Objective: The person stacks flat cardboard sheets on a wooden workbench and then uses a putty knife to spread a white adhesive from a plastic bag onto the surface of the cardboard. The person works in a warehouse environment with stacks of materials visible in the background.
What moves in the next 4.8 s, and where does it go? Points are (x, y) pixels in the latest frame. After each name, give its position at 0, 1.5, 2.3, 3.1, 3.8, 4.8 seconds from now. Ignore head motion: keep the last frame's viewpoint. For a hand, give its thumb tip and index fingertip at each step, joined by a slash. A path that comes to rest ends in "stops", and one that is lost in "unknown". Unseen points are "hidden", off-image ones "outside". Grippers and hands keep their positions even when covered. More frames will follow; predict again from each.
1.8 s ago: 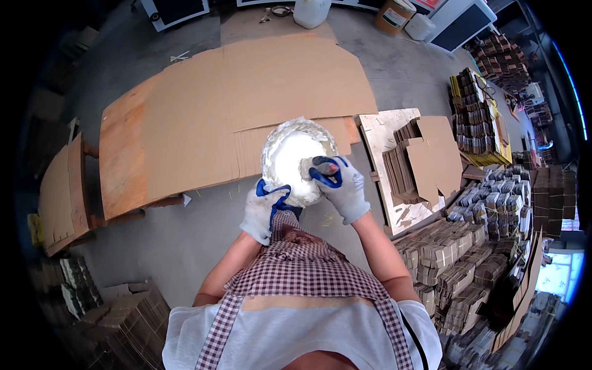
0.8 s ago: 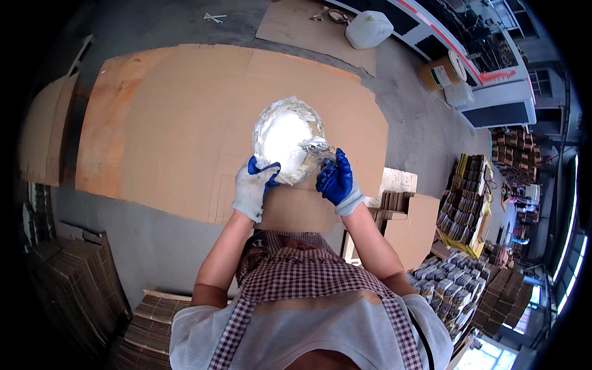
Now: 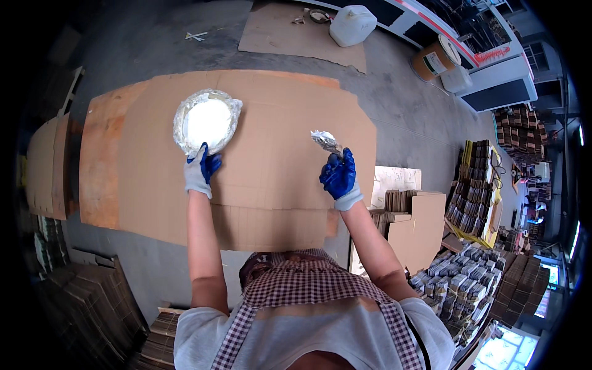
putty knife: (332, 148) (361, 136) (395, 172) (380, 180) (339, 130) (278, 132)
left hand: (206, 144)/(201, 143) (254, 146)/(253, 134) (256, 147)/(253, 134) (256, 144)/(254, 133) (264, 146)/(259, 132) (258, 144)/(256, 130)
right hand: (348, 148)/(336, 158) (366, 136)/(374, 137) (397, 173)/(400, 170) (373, 176)/(377, 176) (334, 131)/(339, 126) (274, 132)/(280, 126)

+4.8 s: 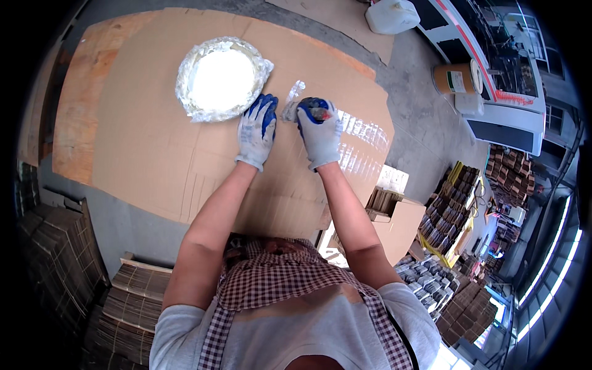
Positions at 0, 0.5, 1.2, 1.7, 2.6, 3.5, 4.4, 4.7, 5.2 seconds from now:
putty knife: (302, 112) (290, 141) (329, 169) (326, 160) (309, 132) (376, 139) (383, 153) (387, 164) (366, 184)
left hand: (274, 117)/(274, 100) (270, 116)/(275, 101) (265, 114)/(271, 101) (255, 109)/(258, 98) (267, 116)/(269, 103) (266, 117)/(268, 105) (266, 117)/(267, 104) stops
right hand: (299, 111)/(307, 106) (281, 145)/(291, 137) (324, 174)/(335, 168) (318, 181)/(322, 166) (307, 154)/(305, 138) (370, 140)/(377, 139) (383, 152)/(390, 151) (384, 166)/(390, 162) (360, 191)/(363, 184)

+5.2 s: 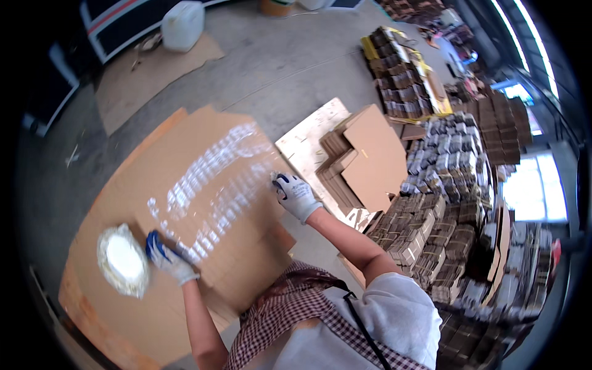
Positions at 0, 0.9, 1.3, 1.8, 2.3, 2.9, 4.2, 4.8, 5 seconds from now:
putty knife: (279, 181) (225, 240) (219, 258) (216, 263) (193, 252) (176, 236) (156, 195) (160, 205) (167, 216)
right hand: (281, 191)/(277, 183) (238, 262)/(225, 251) (240, 276)/(223, 271) (235, 282)/(219, 275) (200, 261)/(191, 249) (186, 245)/(175, 233) (159, 205)/(154, 192) (162, 215)/(158, 202) (170, 228)/(165, 215)

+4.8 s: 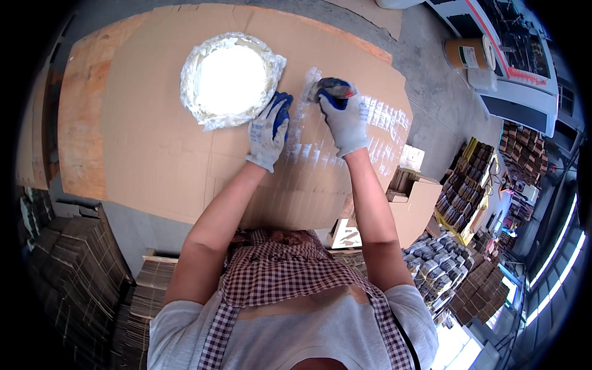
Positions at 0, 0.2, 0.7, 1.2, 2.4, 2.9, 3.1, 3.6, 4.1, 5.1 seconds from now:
putty knife: (327, 90) (322, 103) (301, 150) (305, 161) (348, 112) (348, 97) (354, 94) (348, 88) (353, 112) (382, 104)
right hand: (320, 97)/(327, 85) (314, 113)/(321, 100) (296, 164)/(300, 146) (298, 176)/(304, 159) (333, 121)/(345, 106) (340, 101)/(354, 96) (342, 91)/(358, 91) (343, 87)/(362, 87) (349, 118)/(364, 112) (369, 104)/(383, 98)

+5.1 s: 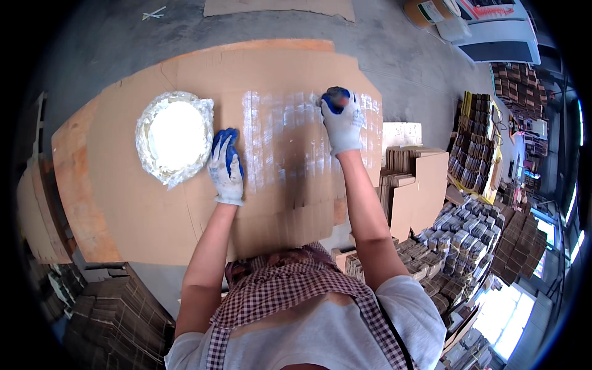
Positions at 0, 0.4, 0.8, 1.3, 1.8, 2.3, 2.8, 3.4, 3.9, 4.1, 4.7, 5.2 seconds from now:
putty knife: (333, 98) (316, 115) (312, 111) (336, 117) (359, 114) (353, 102) (372, 98) (351, 114) (281, 166) (343, 134) (281, 151) (308, 121)
right hand: (320, 103)/(332, 92) (300, 138)/(300, 121) (301, 131)/(299, 112) (330, 131)/(332, 117) (352, 116)/(362, 111) (343, 101)/(359, 98) (370, 97)/(386, 97) (340, 120)/(353, 108) (286, 190)/(278, 173) (322, 155)/(325, 138) (286, 169)/(279, 153) (305, 137)/(305, 123)

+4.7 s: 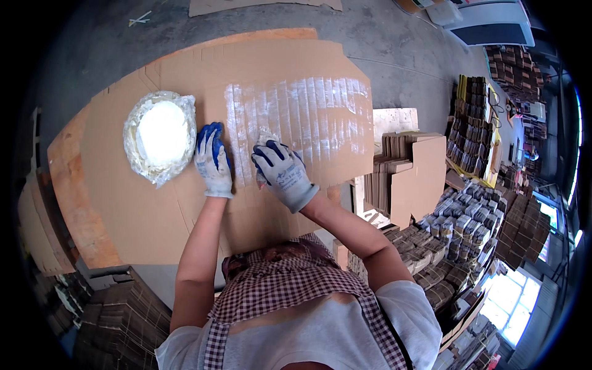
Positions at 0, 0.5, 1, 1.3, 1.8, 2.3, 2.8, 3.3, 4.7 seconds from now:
putty knife: (266, 142) (292, 110) (360, 113) (347, 100) (328, 107) (360, 98) (349, 120) (367, 116) (279, 171)
right hand: (272, 160)/(265, 144) (291, 126)/(289, 112) (353, 119)/(355, 109) (341, 115)/(340, 101) (332, 115)/(327, 101) (356, 103)/(357, 96) (352, 123)/(351, 112) (363, 122)/(364, 112) (283, 198)/(276, 178)

